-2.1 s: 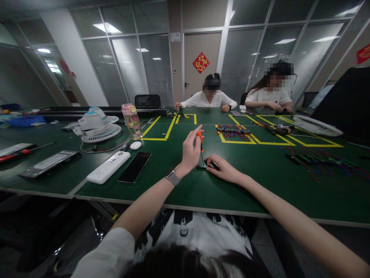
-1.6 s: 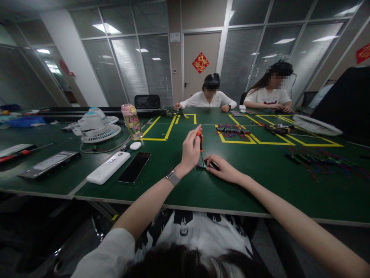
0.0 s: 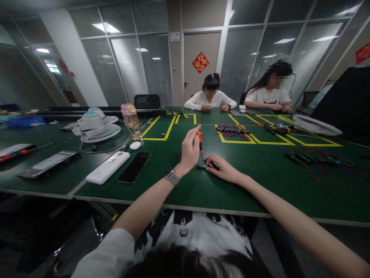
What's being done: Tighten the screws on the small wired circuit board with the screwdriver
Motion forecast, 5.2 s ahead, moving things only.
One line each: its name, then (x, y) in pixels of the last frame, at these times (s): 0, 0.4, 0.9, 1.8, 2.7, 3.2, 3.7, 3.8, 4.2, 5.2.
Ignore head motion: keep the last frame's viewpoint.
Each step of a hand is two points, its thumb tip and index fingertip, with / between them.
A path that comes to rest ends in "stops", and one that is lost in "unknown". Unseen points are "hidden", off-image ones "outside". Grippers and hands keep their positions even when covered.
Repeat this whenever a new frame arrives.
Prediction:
left hand: (198, 135)/(203, 126) (204, 137)/(208, 129) (204, 137)/(207, 130) (207, 137)/(207, 131) (200, 136)/(205, 125) (201, 136)/(206, 127) (200, 136)/(207, 128) (202, 136)/(206, 129) (198, 134)/(203, 125) (194, 130)/(199, 125)

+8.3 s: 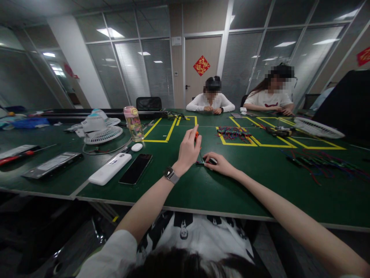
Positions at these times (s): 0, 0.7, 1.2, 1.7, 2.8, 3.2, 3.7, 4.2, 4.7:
right hand: (205, 164)/(207, 164) (205, 165)/(208, 164) (205, 165)/(208, 164) (205, 165)/(207, 164) (205, 165)/(206, 164) (205, 165)/(207, 164) (206, 166)/(208, 165) (207, 166)/(208, 165) (213, 168)/(208, 165)

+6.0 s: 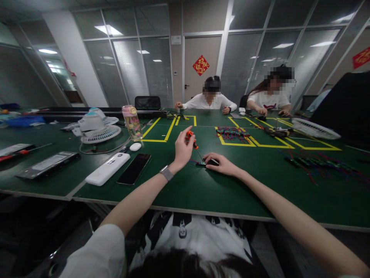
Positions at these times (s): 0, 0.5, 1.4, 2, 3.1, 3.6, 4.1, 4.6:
orange and black screwdriver: (195, 146) (192, 143) (195, 158) (195, 158) (195, 156) (194, 156) stops
small wired circuit board: (206, 164) (207, 163) (206, 163) (207, 164) (204, 160) (204, 161) (205, 161) (228, 157)
left hand: (194, 136)/(192, 126) (187, 132)/(185, 125) (206, 165)/(202, 160) (202, 162)/(202, 162) (200, 158)/(201, 159) (200, 158)/(200, 159) (201, 158)/(200, 158) (200, 155)/(201, 155)
right hand: (206, 167)/(206, 165) (207, 161)/(206, 159) (207, 162)/(208, 164) (206, 167)/(206, 169) (205, 160)/(202, 161) (205, 160)/(201, 161) (204, 164)/(201, 162) (227, 158)/(226, 158)

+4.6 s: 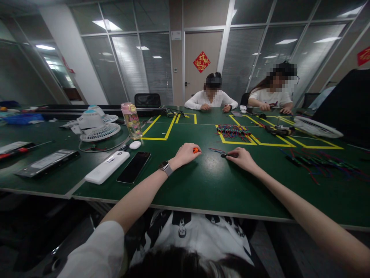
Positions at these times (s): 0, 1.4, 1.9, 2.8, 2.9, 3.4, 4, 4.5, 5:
orange and black screwdriver: (194, 151) (193, 153) (194, 154) (194, 160) (194, 159) (194, 160) (195, 154) (198, 161) (194, 140)
small wired circuit board: (228, 155) (290, 156) hidden hidden hidden hidden hidden hidden hidden
small wired circuit board: hidden hidden hidden (217, 132) (217, 131) (214, 133) (207, 159) (208, 164) (204, 166)
left hand: (200, 153)/(201, 153) (199, 155)/(201, 155) (200, 156)/(200, 156) (201, 160)/(203, 158) (201, 160)/(203, 158) (202, 160)/(203, 157) (203, 159)/(203, 155) (203, 165)/(203, 163) (204, 136)/(203, 146)
right hand: (227, 156)/(226, 157) (289, 157)/(302, 159) (288, 151)/(304, 152) (214, 135)/(217, 130) (213, 135)/(217, 130) (212, 136)/(213, 133) (208, 162)/(207, 159) (207, 166)/(205, 164) (204, 167)/(204, 167)

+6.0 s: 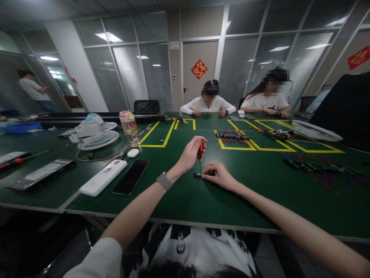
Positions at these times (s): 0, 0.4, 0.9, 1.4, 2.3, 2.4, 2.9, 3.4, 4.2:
left hand: (201, 137)/(207, 143) (216, 146)/(217, 147) (214, 145)/(216, 141) (209, 145)/(214, 140) (201, 140)/(206, 137) (201, 140)/(205, 137) (206, 145)/(209, 144) (203, 141)/(210, 139) (202, 142)/(209, 140)

